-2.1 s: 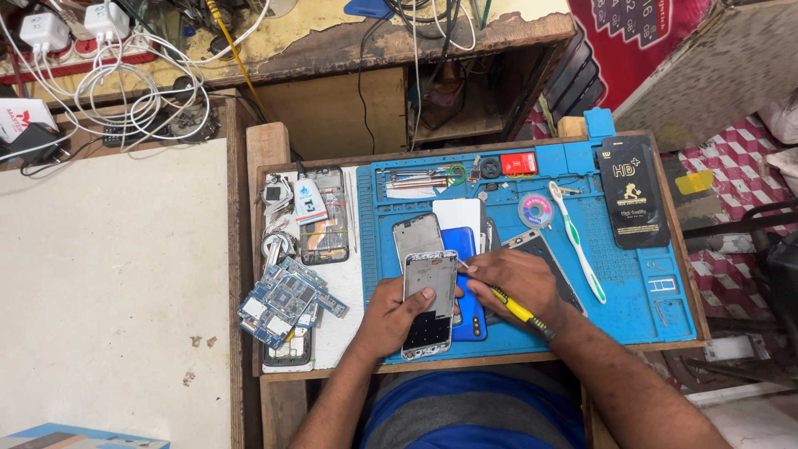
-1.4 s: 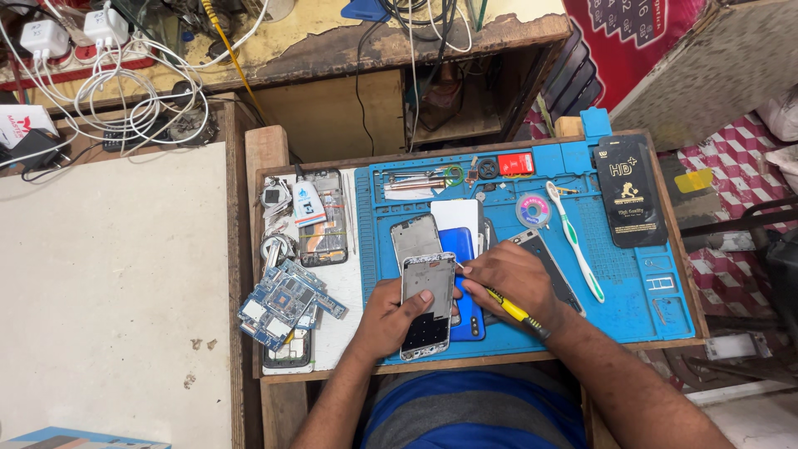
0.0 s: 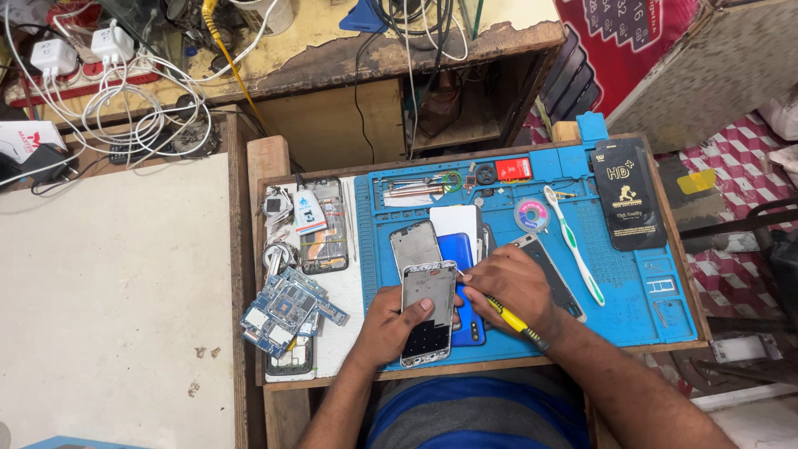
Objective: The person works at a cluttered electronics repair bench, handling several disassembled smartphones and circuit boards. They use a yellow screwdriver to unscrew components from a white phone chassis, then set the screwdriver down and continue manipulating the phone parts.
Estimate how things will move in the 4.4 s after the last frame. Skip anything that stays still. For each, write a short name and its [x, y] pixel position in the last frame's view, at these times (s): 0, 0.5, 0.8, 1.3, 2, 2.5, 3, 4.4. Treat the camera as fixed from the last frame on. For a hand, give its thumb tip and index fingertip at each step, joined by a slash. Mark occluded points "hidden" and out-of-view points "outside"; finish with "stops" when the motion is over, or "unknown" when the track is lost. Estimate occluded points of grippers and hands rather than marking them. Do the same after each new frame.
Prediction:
yellow screwdriver: [505, 313] [501, 316] [501, 314] [511, 309] [501, 311] [510, 296] [513, 303] [520, 289]
left hand: [430, 300]/[451, 292] [432, 300]/[451, 293] [431, 301]/[450, 292] [431, 296]/[451, 293] [430, 297]/[451, 293] [426, 295]/[448, 291] [427, 295]/[448, 286] [415, 288]/[439, 276]
right hand: [465, 290]/[469, 284] [464, 289]/[469, 284] [462, 288]/[468, 286] [471, 283]/[478, 280] [460, 286]/[467, 279] [468, 281]/[472, 274] [470, 289]/[472, 278] [487, 286]/[480, 252]

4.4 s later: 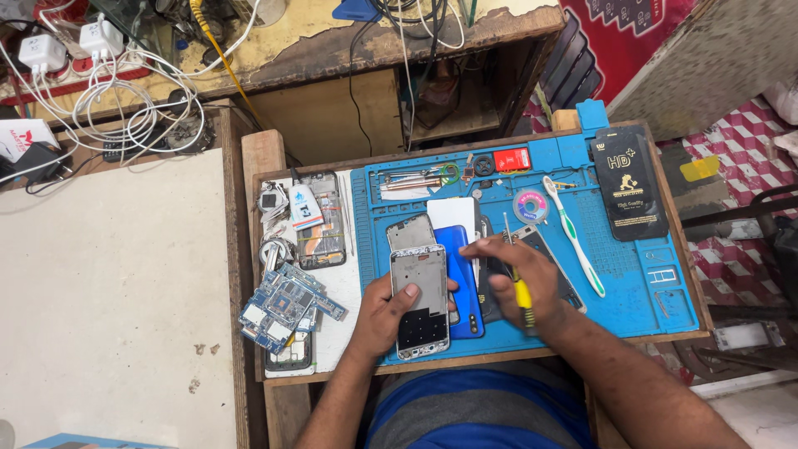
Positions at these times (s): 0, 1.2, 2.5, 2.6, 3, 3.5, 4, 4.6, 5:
yellow screwdriver: [520, 284] [504, 295] [506, 290] [508, 288] [516, 273] [516, 272] [507, 290] [505, 294] [487, 314]
left hand: [414, 283]/[439, 271] [430, 294]/[435, 252] [421, 291]/[434, 256] [422, 292]/[437, 260] [420, 296]/[442, 270] [425, 298]/[447, 272] [424, 293]/[445, 272] [427, 294]/[447, 276] [429, 294]/[445, 278]
right hand: [486, 281]/[479, 247] [466, 283]/[470, 268] [468, 279]/[473, 267] [468, 278]/[474, 266] [477, 273]/[482, 264] [477, 276]/[477, 265] [468, 286]/[472, 272] [464, 285]/[469, 273] [454, 288]/[459, 279]

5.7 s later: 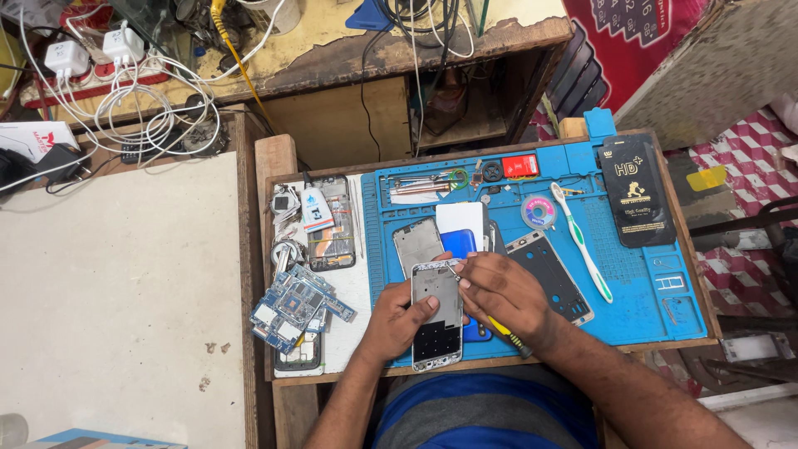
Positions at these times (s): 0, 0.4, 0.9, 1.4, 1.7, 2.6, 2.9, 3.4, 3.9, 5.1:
white phone chassis: [436, 314] [436, 315] [430, 320] [429, 322] [433, 324] [443, 328] [442, 328] [438, 329] [434, 321] [426, 282]
yellow screwdriver: [491, 318] [499, 312] [494, 321] [504, 307] [512, 295] [498, 310] [499, 312] [503, 306] [509, 299] [507, 305]
left hand: [436, 300]/[452, 282] [435, 301]/[451, 282] [427, 300]/[450, 284] [426, 301]/[450, 269] [433, 306]/[459, 280] [444, 307]/[449, 303] [443, 308]/[449, 302] [437, 311]/[458, 290] [407, 295]/[457, 267] [401, 281]/[427, 250]
right hand: [458, 293]/[462, 283] [461, 290]/[467, 280] [456, 305]/[461, 294] [464, 293]/[468, 283] [469, 291]/[474, 279] [461, 300]/[464, 290] [461, 298]/[467, 292] [466, 294]/[472, 286] [469, 283]/[477, 275] [470, 289]/[475, 279]

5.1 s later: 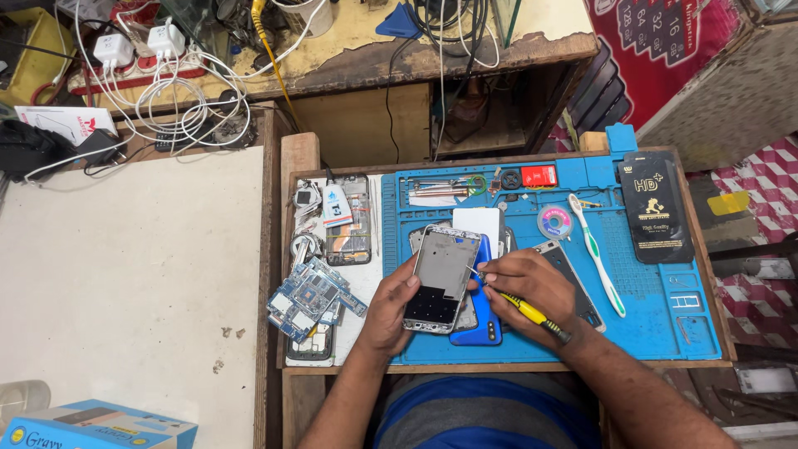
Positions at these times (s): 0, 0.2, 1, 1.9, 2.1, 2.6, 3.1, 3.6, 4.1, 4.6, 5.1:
yellow screwdriver: [522, 307] [524, 301] [514, 313] [510, 312] [509, 316] [508, 315] [501, 314] [499, 314] [499, 309] [504, 309] [506, 307]
left hand: [417, 276]/[444, 248] [423, 285]/[448, 249] [441, 286]/[447, 252] [445, 285]/[456, 273] [441, 281]/[455, 261] stops
right hand: [486, 289]/[491, 279] [488, 285]/[493, 275] [478, 297]/[483, 286] [477, 298]/[481, 289] [477, 302]/[480, 293] [475, 301]/[478, 291] [469, 298]/[472, 289] [468, 298]/[469, 286] [469, 293]/[469, 281] [470, 292]/[473, 279] [470, 295]/[476, 283]

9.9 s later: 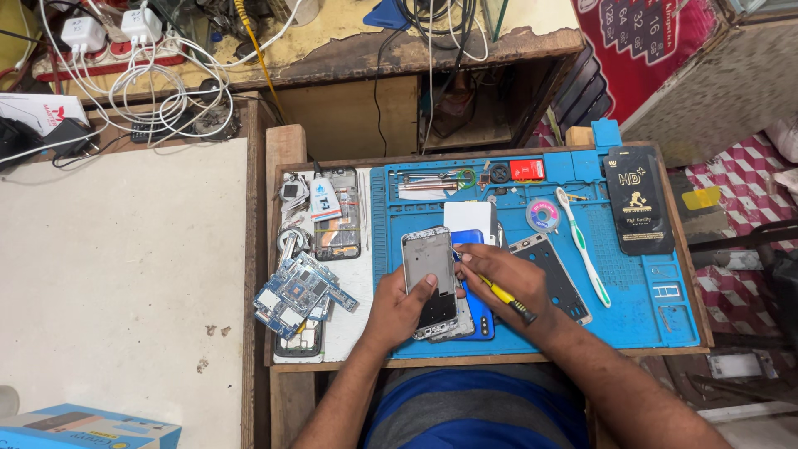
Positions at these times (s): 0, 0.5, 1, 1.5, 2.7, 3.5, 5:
right hand: [466, 274]/[461, 256] [470, 290]/[467, 275] [468, 299]/[464, 287] [465, 292]/[464, 282] [464, 283]/[464, 276] stops

